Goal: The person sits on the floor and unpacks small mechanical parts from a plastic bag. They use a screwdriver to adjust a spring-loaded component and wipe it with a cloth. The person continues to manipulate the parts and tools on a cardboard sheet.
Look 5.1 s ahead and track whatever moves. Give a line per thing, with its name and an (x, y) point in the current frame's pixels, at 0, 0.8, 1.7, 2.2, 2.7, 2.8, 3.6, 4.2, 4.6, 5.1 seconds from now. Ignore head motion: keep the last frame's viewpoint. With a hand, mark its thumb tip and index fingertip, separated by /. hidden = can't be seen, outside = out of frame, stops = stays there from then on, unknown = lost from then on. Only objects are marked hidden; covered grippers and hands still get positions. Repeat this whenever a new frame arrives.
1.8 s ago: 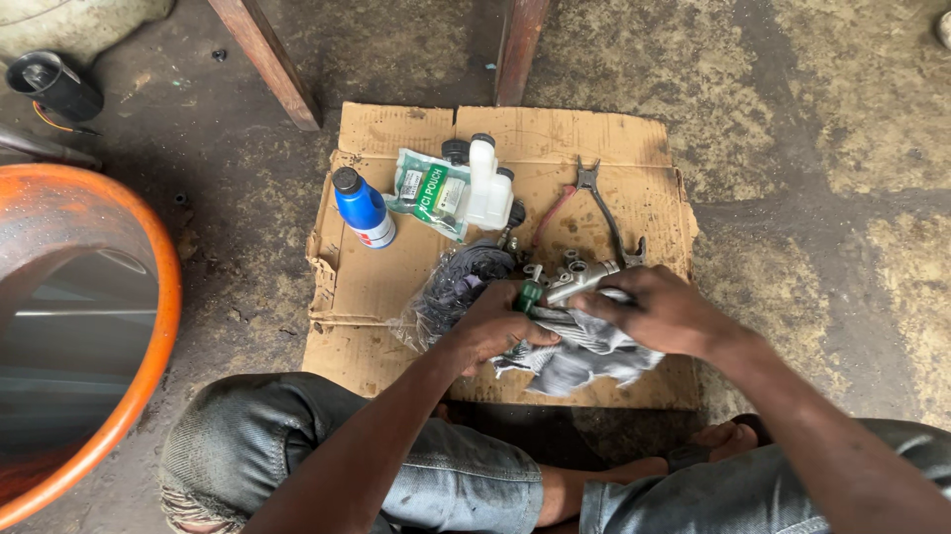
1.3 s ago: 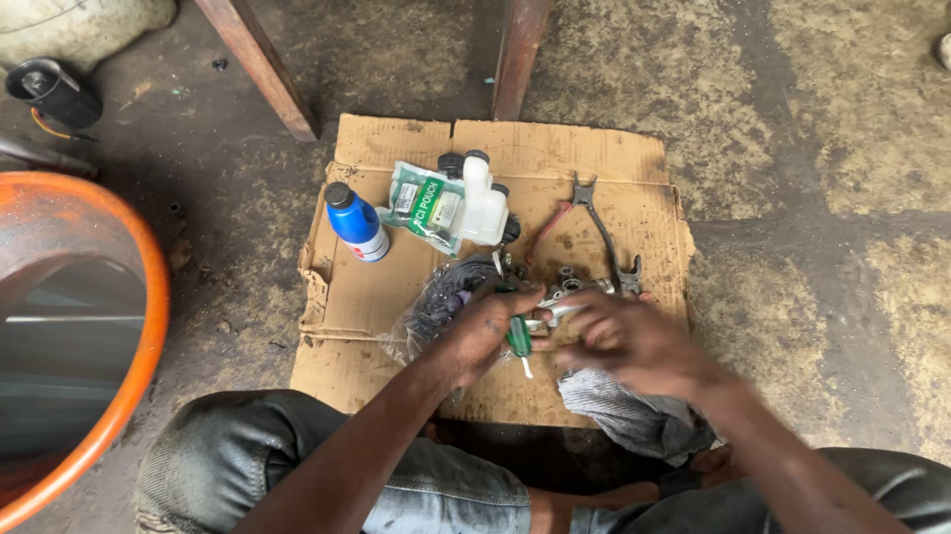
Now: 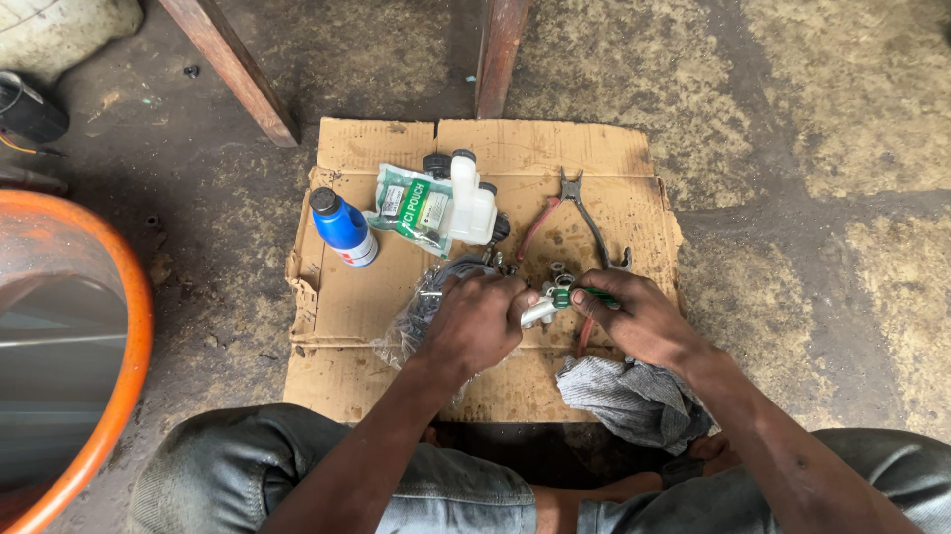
green-handled screwdriver: (580, 297) (577, 306) (555, 324) (661, 231) (642, 239) (642, 239) (642, 239) (642, 239) (673, 267) (655, 272)
green and white VCI pouch: (413, 209) (413, 209) (413, 209) (413, 209) (413, 209) (413, 209) (414, 198) (444, 208) (488, 275) (464, 280)
clear plastic bag with dark rag: (422, 309) (422, 309) (422, 309) (465, 329) (391, 343) (387, 353) stops
silver metal cylinder body: (538, 309) (540, 311) (555, 300) (543, 299) (543, 299) (533, 305) (557, 305) (580, 317) (618, 318) (618, 318)
left hand: (530, 295)/(518, 305) (510, 333)/(527, 294) (520, 324)/(517, 336) (446, 350)/(461, 270) (380, 325)/(372, 308) (381, 326)/(370, 312) (406, 242)/(414, 226) (417, 192)/(430, 190) (443, 240)/(443, 246) (409, 253)/(492, 261)
right hand: (577, 299)/(575, 304) (576, 303)/(570, 301) (564, 324)/(557, 308) (666, 233)/(664, 234) (590, 287)/(591, 258) (566, 310)/(551, 272) (586, 305)/(577, 261) (588, 294)/(587, 255) (641, 298)/(647, 274) (640, 300)/(659, 261)

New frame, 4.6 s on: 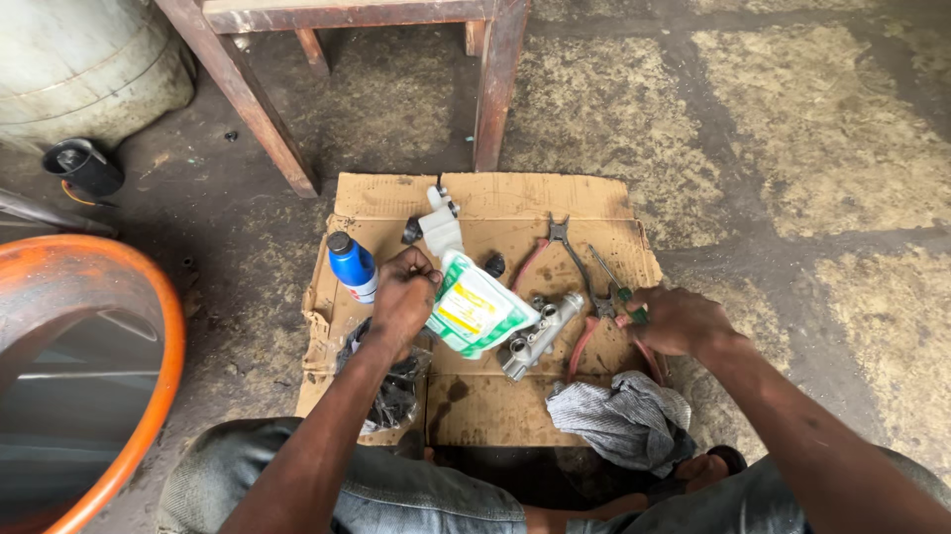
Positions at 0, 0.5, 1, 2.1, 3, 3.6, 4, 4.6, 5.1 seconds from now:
green-handled screwdriver: (621, 292) (622, 302) (607, 268) (583, 309) (669, 322) stops
green and white VCI pouch: (475, 307) (455, 313) (497, 335) (493, 320) (520, 340) (527, 358) (509, 356) (524, 318) (535, 353)
left hand: (438, 278)/(437, 282) (408, 290)/(483, 297) (480, 284)/(504, 301) (477, 279)/(480, 305) (492, 289)/(509, 305) (532, 315)/(527, 317) (482, 310)/(483, 301) (520, 333)/(535, 339) (514, 364)/(523, 325)
right hand: (620, 329)/(626, 308) (624, 333)/(641, 297) (612, 285)/(607, 291) (580, 316)/(581, 313) (549, 332)/(544, 305) (535, 332)/(537, 323) (546, 357)/(526, 357) (553, 323)/(551, 319) (563, 323)/(538, 338)

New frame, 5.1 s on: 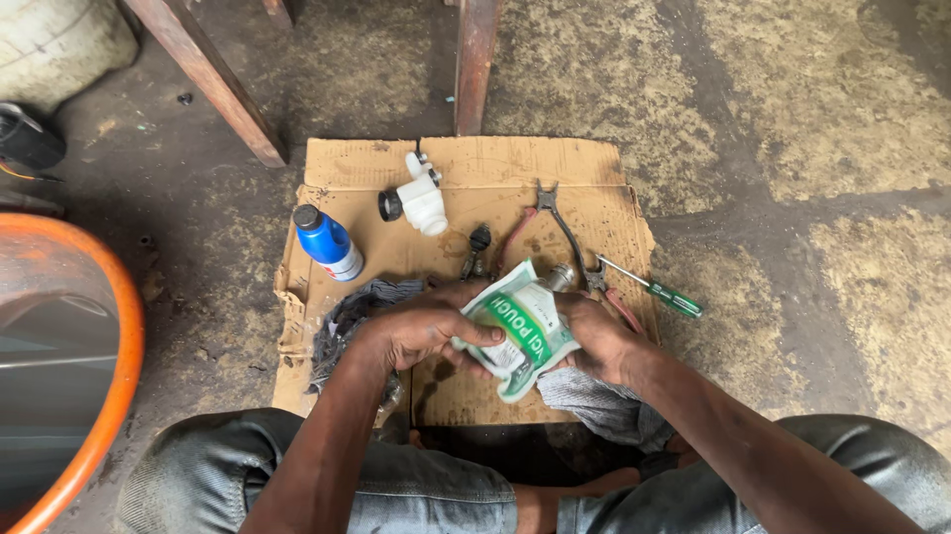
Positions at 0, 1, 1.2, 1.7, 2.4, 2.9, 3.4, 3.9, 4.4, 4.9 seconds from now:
green and white VCI pouch: (517, 328) (511, 278) (493, 265) (488, 283) (472, 289) (566, 151) (729, 218) stops
silver metal cylinder body: (556, 279) (556, 279) (556, 279) (556, 279) (556, 279) (556, 279) (538, 313) (492, 326) stops
small yellow plastic bag: hidden (568, 299) (569, 291) (559, 287) (550, 292) (608, 257) (636, 237) (636, 219) (636, 232) (623, 246)
black ribbed rubber boot: hidden hidden hidden hidden (541, 322) (598, 267) (629, 249) (625, 221) (598, 228) (598, 228)
left hand: (495, 340)/(505, 299) (517, 295)/(493, 254) (501, 270)/(500, 264) (499, 295)/(497, 291) (485, 302)/(480, 295) (541, 168)/(555, 185) (518, 357)/(499, 316) (453, 361)/(450, 320) stops
right hand: (546, 296)/(521, 312) (578, 251)/(536, 286) (580, 247)/(529, 282) (550, 287)/(539, 289) (533, 328)/(524, 310) (592, 274)/(585, 261) (622, 248)/(618, 240) (619, 225)/(642, 225) (648, 212)/(637, 218) (637, 227)/(631, 222)

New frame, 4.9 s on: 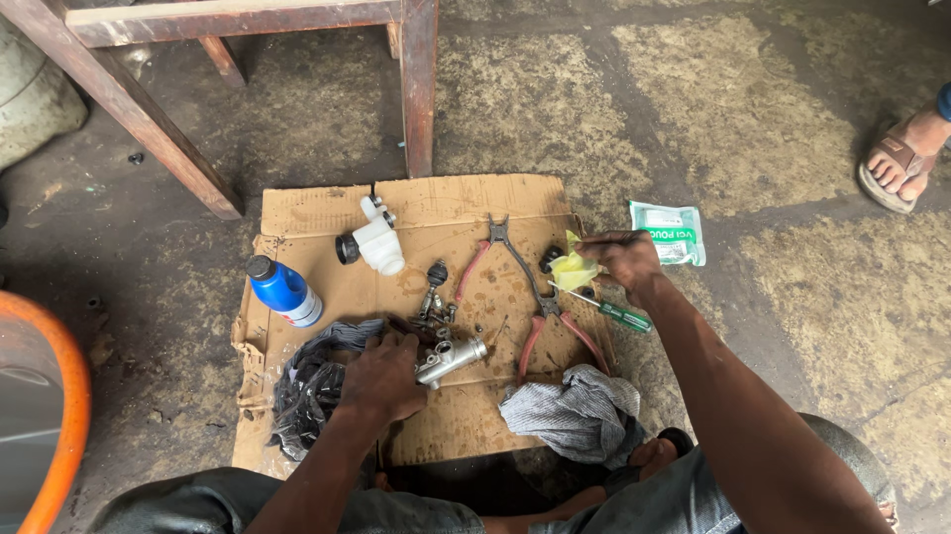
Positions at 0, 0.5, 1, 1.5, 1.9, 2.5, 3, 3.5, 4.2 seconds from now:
small yellow plastic bag: (574, 267) (535, 286) (490, 312) (505, 300) (508, 315) (449, 290) (543, 251) (566, 232) (580, 230)
piston with coil spring: hidden hidden hidden hidden hidden (543, 295) (601, 216) (581, 238) (566, 249)
small black piston with seals: hidden hidden hidden hidden hidden (551, 308) (615, 233) (591, 244) (563, 240)
left hand: (418, 395)/(410, 349) (467, 312)/(456, 305) (461, 311)/(463, 307) (477, 302)/(479, 304) (484, 291)/(487, 291) (423, 298)/(423, 308) (522, 266)/(521, 259) (548, 241)/(539, 243) (542, 256)/(530, 242)
right hand: (584, 249)/(578, 245) (549, 260)/(539, 258) (502, 281)/(471, 300) (500, 292)/(469, 309) (495, 303)/(472, 320) (527, 255)/(528, 281) (595, 188)/(595, 218) (567, 208)/(566, 228) (577, 214)/(571, 212)

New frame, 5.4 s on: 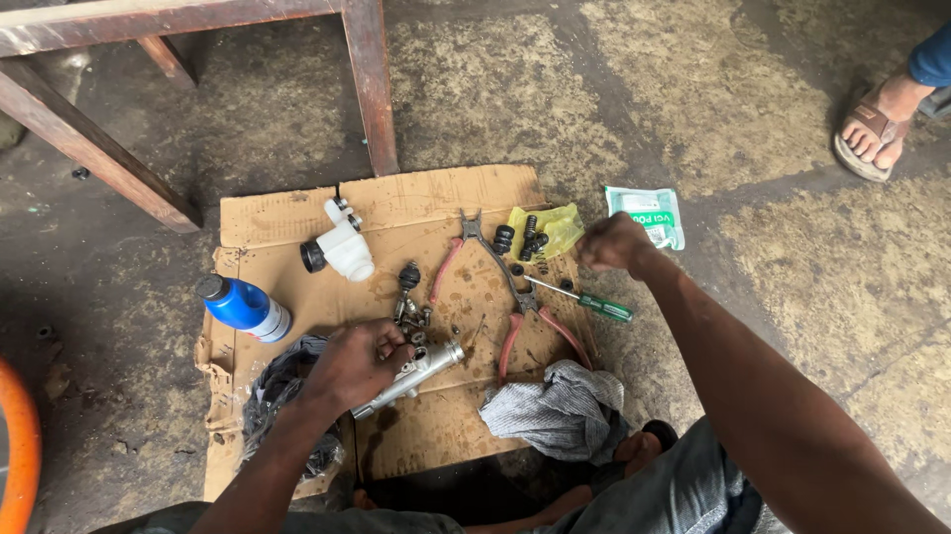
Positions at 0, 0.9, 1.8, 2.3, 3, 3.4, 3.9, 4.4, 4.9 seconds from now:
grey striped cloth: (556, 411) (556, 411) (556, 411) (556, 411) (553, 427) (547, 415) (542, 414) (500, 400) (511, 399)
piston with coil spring: (538, 243) (538, 243) (514, 267) (458, 341) (452, 329) (457, 344) (460, 344) (462, 352) (459, 365)
left hand: (408, 355)/(401, 352) (415, 348)/(405, 345) (431, 336)/(420, 324) (463, 368)/(459, 364) (443, 354)/(451, 347) (454, 360)/(444, 352) (452, 355)/(447, 353) (464, 365)/(462, 371) (448, 371)/(450, 366)
right hand: (577, 258)/(576, 251) (522, 233)/(545, 217) (512, 251)/(512, 236) (467, 333)/(461, 325) (529, 414)/(542, 404) (531, 380)/(504, 361) (491, 393)/(483, 385) (482, 344)/(473, 335) (505, 347)/(493, 321)

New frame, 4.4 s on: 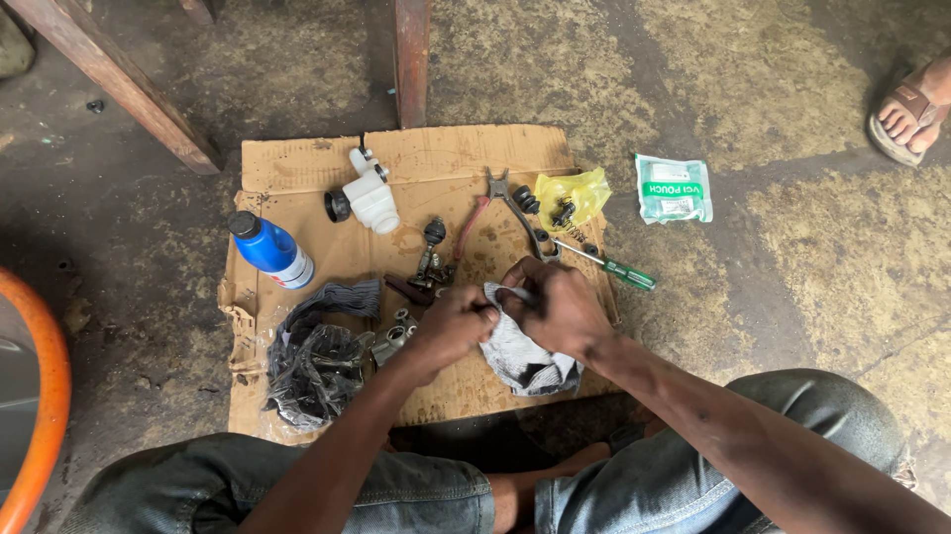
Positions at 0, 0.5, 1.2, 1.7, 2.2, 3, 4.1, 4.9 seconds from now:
grey striped cloth: (529, 353) (541, 352) (551, 353) (545, 349) (550, 345) (541, 353) (566, 401) (566, 401)
green-handled screwdriver: (609, 266) (609, 266) (609, 266) (609, 266) (609, 266) (609, 266) (574, 272) (518, 314)
piston with coil spring: (492, 304) (488, 317) (490, 304) (490, 304) (493, 315) (496, 303) (445, 278) (487, 305)
left hand: (497, 315)/(493, 322) (480, 321)/(482, 316) (495, 304)/(491, 311) (501, 304)/(503, 313) (500, 319)/(499, 318) (503, 311)/(503, 318) (492, 286)/(487, 297) (521, 340)/(500, 333)
right hand: (518, 294)/(509, 285) (543, 299)/(530, 272) (516, 312)/(512, 292) (499, 307)/(505, 303) (532, 281)/(524, 273) (508, 298)/(509, 298) (571, 244)/(565, 254) (575, 268)/(554, 265)

